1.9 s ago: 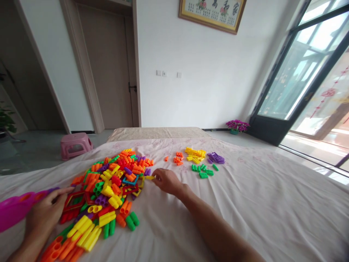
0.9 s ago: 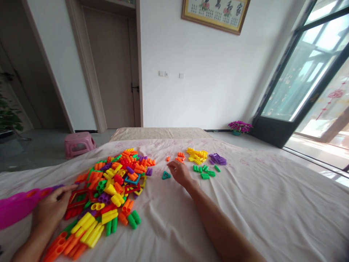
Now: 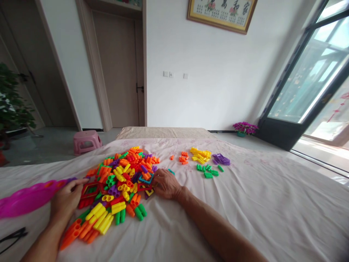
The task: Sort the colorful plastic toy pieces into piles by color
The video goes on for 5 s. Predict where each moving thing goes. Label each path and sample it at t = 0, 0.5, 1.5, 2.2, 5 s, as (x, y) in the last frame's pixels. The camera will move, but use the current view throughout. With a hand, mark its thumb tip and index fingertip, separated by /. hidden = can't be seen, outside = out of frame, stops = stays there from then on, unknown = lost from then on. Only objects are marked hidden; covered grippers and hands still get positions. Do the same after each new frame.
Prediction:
blue square frame: (146, 178) (149, 184) (154, 188) (155, 187) (166, 193)
purple tube piece: hidden hidden hidden (138, 185) (215, 158)
left hand: (84, 183)/(85, 181) (81, 185)/(86, 181) (108, 181)/(110, 179) (134, 184)/(135, 183) unknown
right hand: (155, 189)/(153, 187) (157, 179)/(156, 177) (155, 179)/(152, 175) (154, 177)/(152, 174) (215, 160)/(216, 157)

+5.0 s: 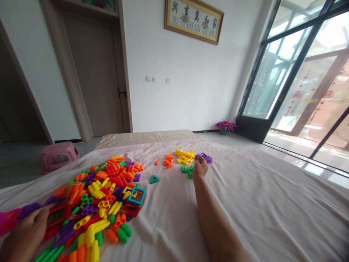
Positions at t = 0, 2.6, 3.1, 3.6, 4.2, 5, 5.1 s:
right hand: (197, 160)/(199, 156) (167, 161)/(169, 163) (174, 161)/(175, 156) (116, 212)/(112, 205) (121, 195)/(124, 197) (168, 164)/(169, 160) (158, 169)/(156, 165)

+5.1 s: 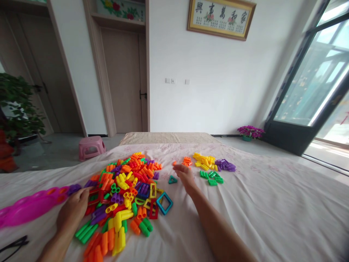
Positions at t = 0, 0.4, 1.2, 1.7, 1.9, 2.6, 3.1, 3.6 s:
orange tube piece: hidden hidden (139, 182) (167, 163) (180, 164) hidden hidden hidden
orange double tube piece: hidden hidden (130, 187) (126, 184) (127, 184) (133, 189) (162, 166) (180, 164)
left hand: (87, 189)/(91, 189) (87, 189)/(92, 189) (123, 185)/(125, 184) (124, 186)/(124, 183) (124, 186)/(124, 183) (128, 191)/(129, 187) (98, 183)/(99, 178) (84, 187)/(86, 186)
right hand: (177, 171)/(174, 167) (151, 178)/(150, 182) (142, 186)/(140, 188) (169, 168)/(166, 168) (180, 167)/(176, 162) (138, 190)/(138, 185) (165, 167)/(164, 168) (174, 166)/(172, 163)

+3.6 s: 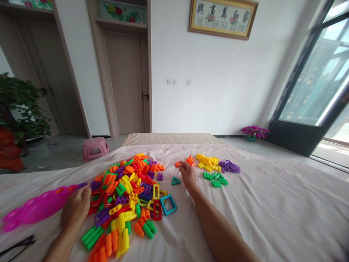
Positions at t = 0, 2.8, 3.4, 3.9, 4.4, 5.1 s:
orange tube piece: hidden hidden (161, 169) (180, 159) hidden hidden
orange tube piece: hidden hidden hidden hidden (155, 169) (171, 162)
right hand: (178, 167)/(175, 164) (159, 174)/(160, 163) (164, 173)/(162, 165) (180, 164)/(180, 156) (158, 173)/(156, 174) (174, 163)/(171, 167)

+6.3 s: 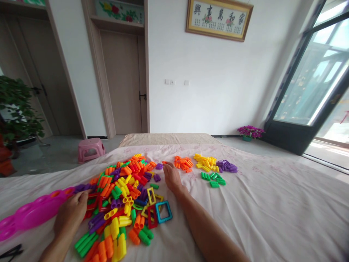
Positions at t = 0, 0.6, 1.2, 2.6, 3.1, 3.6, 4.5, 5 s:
blue square frame: (164, 212) (164, 212) (164, 212) (164, 212) (164, 212) (164, 212) (172, 206) (175, 210)
red rectangular frame: (152, 216) (152, 216) (152, 216) (152, 216) (152, 216) (152, 216) (160, 204) (165, 206)
red double tube piece: hidden (143, 180) (144, 180) (232, 181) (230, 185) stops
right hand: (165, 167)/(161, 166) (156, 174)/(152, 173) (147, 182)/(147, 180) (235, 180)/(231, 176) (210, 178)/(210, 172) (222, 180)/(223, 175) (168, 213)/(166, 197) (174, 212)/(170, 205)

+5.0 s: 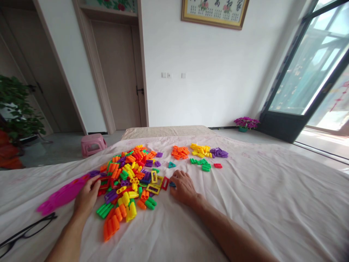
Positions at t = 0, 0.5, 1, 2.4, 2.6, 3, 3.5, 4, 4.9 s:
blue square frame: (173, 184) hidden hidden (183, 182) stops
red rectangular frame: (165, 183) (164, 187) hidden hidden (178, 174) stops
yellow rectangular frame: (154, 177) (154, 177) (154, 177) (154, 177) (157, 177) (160, 178) (161, 180) (161, 180) hidden
right hand: (173, 188)/(170, 183) (160, 191)/(157, 183) (164, 187)/(162, 183) (172, 174)/(166, 169) (159, 181)/(152, 173) (162, 175)/(159, 174) (181, 171)/(178, 169) (174, 177)/(177, 173) (155, 198)/(154, 188)

